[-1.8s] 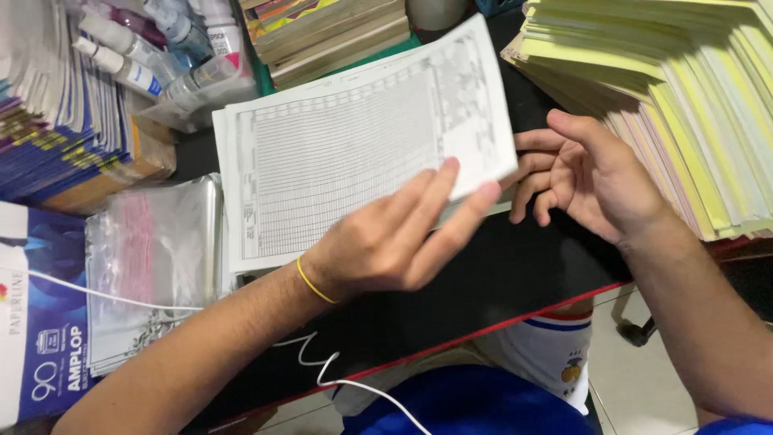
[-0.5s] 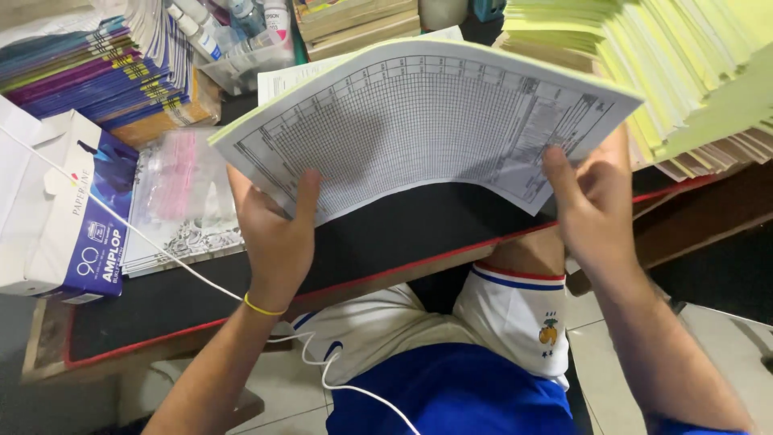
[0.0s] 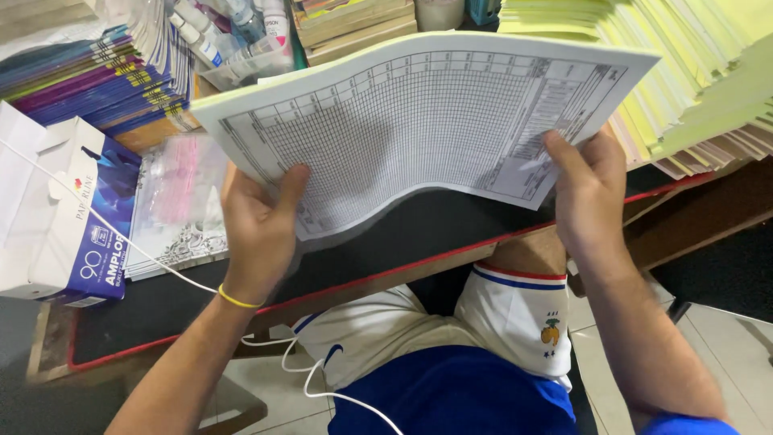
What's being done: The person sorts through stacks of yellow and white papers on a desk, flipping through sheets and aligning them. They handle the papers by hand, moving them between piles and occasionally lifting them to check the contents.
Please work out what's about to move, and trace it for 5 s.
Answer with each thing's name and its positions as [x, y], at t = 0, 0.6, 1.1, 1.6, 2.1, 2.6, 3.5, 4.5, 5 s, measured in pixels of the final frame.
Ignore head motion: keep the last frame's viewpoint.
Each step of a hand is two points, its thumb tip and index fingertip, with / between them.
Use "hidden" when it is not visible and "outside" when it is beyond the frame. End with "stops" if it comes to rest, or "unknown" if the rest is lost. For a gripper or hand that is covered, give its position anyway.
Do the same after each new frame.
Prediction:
bundle of printed sheets with yellow back: [420, 121] [467, 297] [468, 277] [456, 176] [441, 153] [477, 192] [424, 57] [437, 16] outside
left hand: [297, 163]/[283, 138] [416, 344]/[394, 362] [432, 385]/[416, 369] [365, 286]/[334, 287] [353, 223]/[338, 228] [498, 233]/[535, 97] [325, 20]/[270, 39] [387, 82]/[336, 37] [441, 24]/outside
right hand: [547, 133]/[548, 101] [603, 196]/[569, 190] [569, 235]/[555, 207] [583, 182]/[583, 183] [604, 151]/[603, 139] [586, 168]/[584, 161] [621, 22]/outside [530, 81]/[545, 72] [523, 105]/[539, 99]

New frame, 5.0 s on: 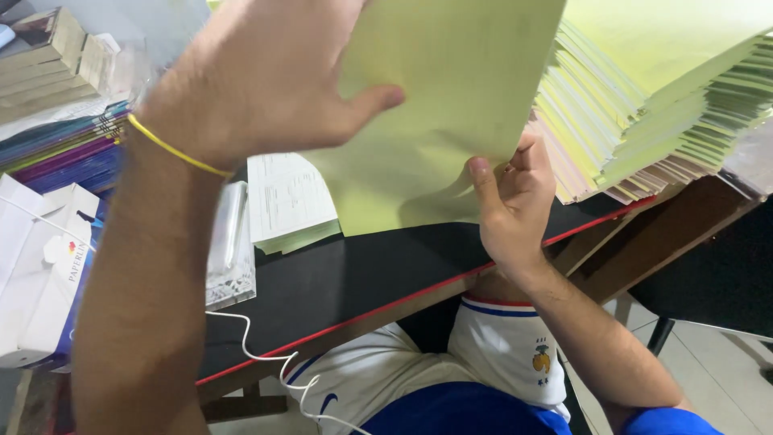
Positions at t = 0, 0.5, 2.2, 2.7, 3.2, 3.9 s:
bundle of printed sheets with yellow back: [429, 79] [369, 98] outside outside outside outside
left hand: [400, 99]/[338, 34] [213, 16]/[127, 59] outside outside outside outside
right hand: [477, 156]/[490, 150] [530, 175]/[552, 171] unknown

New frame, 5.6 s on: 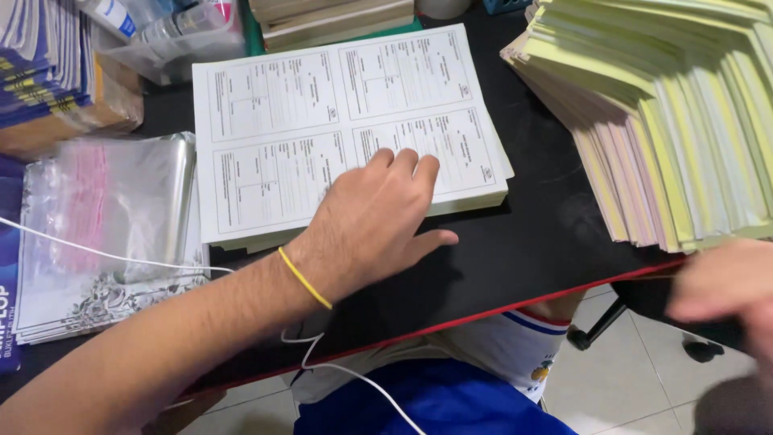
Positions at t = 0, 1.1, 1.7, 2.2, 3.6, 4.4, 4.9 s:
stack of white forms with yellow and green copies: [348, 135] [341, 139] [335, 145] stops
left hand: [453, 237]/[415, 183] [473, 186]/[414, 147] [487, 176]/[446, 130] [420, 145]/[423, 111] [408, 131]/[413, 120] [405, 132]/[392, 117] [407, 134]/[403, 128]
right hand: [690, 282]/[634, 297] [486, 175]/[471, 152] [504, 168]/[485, 141] [500, 174]/[482, 149] [496, 173]/[511, 193] [495, 183]/[496, 143] [487, 178]/[485, 154]

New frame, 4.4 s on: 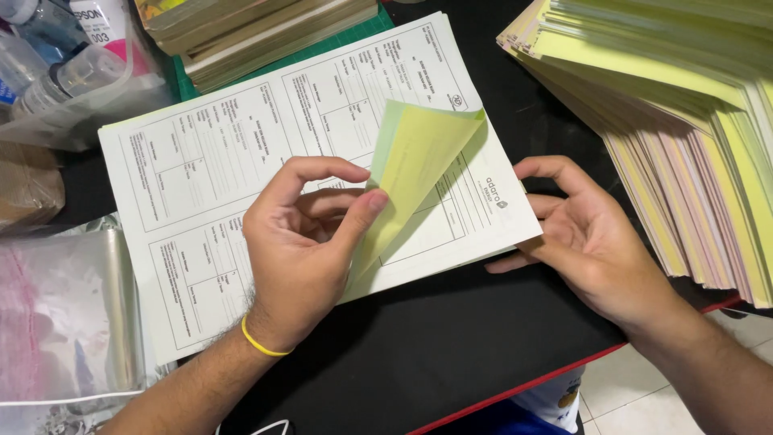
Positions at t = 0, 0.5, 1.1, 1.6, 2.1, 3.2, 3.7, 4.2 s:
left hand: [381, 196]/[360, 179] [384, 198]/[377, 192] [419, 253]/[434, 190] [410, 217]/[407, 215] [405, 219]/[421, 178] [402, 217]/[397, 210] [408, 221]/[393, 211] [442, 250]/[429, 202]
right hand: [512, 240]/[505, 178] [499, 229]/[492, 189] [498, 214]/[493, 234] [500, 234]/[483, 222] [493, 231]/[515, 183] [503, 222]/[476, 215] [493, 221]/[476, 220] [495, 222]/[474, 212]

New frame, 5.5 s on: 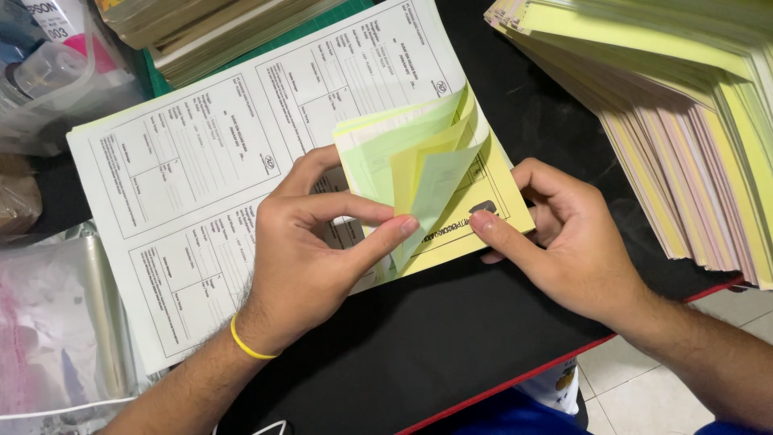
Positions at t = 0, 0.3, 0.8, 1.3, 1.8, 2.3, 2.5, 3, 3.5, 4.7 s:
left hand: [411, 221]/[397, 209] [384, 196]/[377, 199] [433, 248]/[416, 193] [406, 216]/[398, 209] [432, 252]/[423, 186] [442, 257]/[421, 185] [411, 220]/[396, 200] [400, 217]/[377, 210] [424, 252]/[404, 172] [436, 247]/[421, 205]
right hand: [477, 223]/[494, 218] [483, 232]/[499, 218] [491, 216]/[493, 222] [490, 209]/[482, 219] [478, 207]/[480, 218] [481, 214]/[473, 215] [493, 208]/[473, 206] [485, 211]/[485, 226] [501, 228]/[465, 209] [491, 208]/[518, 233]

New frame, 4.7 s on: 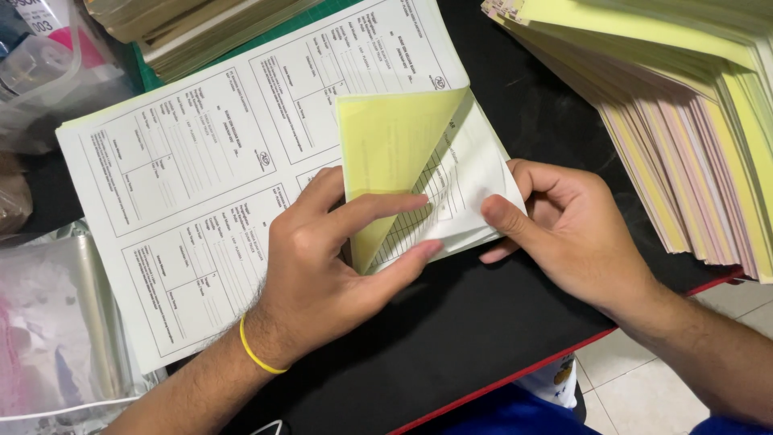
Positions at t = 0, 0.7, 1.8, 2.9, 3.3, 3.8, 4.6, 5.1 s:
left hand: [433, 243]/[418, 200] [403, 216]/[384, 211] [402, 220]/[399, 163] [392, 207]/[393, 202] [392, 208]/[383, 198] [395, 215]/[375, 209] [399, 219]/[374, 217] [400, 220]/[374, 218]
right hand: [488, 204]/[516, 229] [484, 203]/[493, 227] [504, 210]/[467, 203] [497, 195]/[467, 188] [489, 204]/[466, 186] [493, 214]/[482, 159] [492, 201]/[492, 211] [491, 199]/[497, 214]

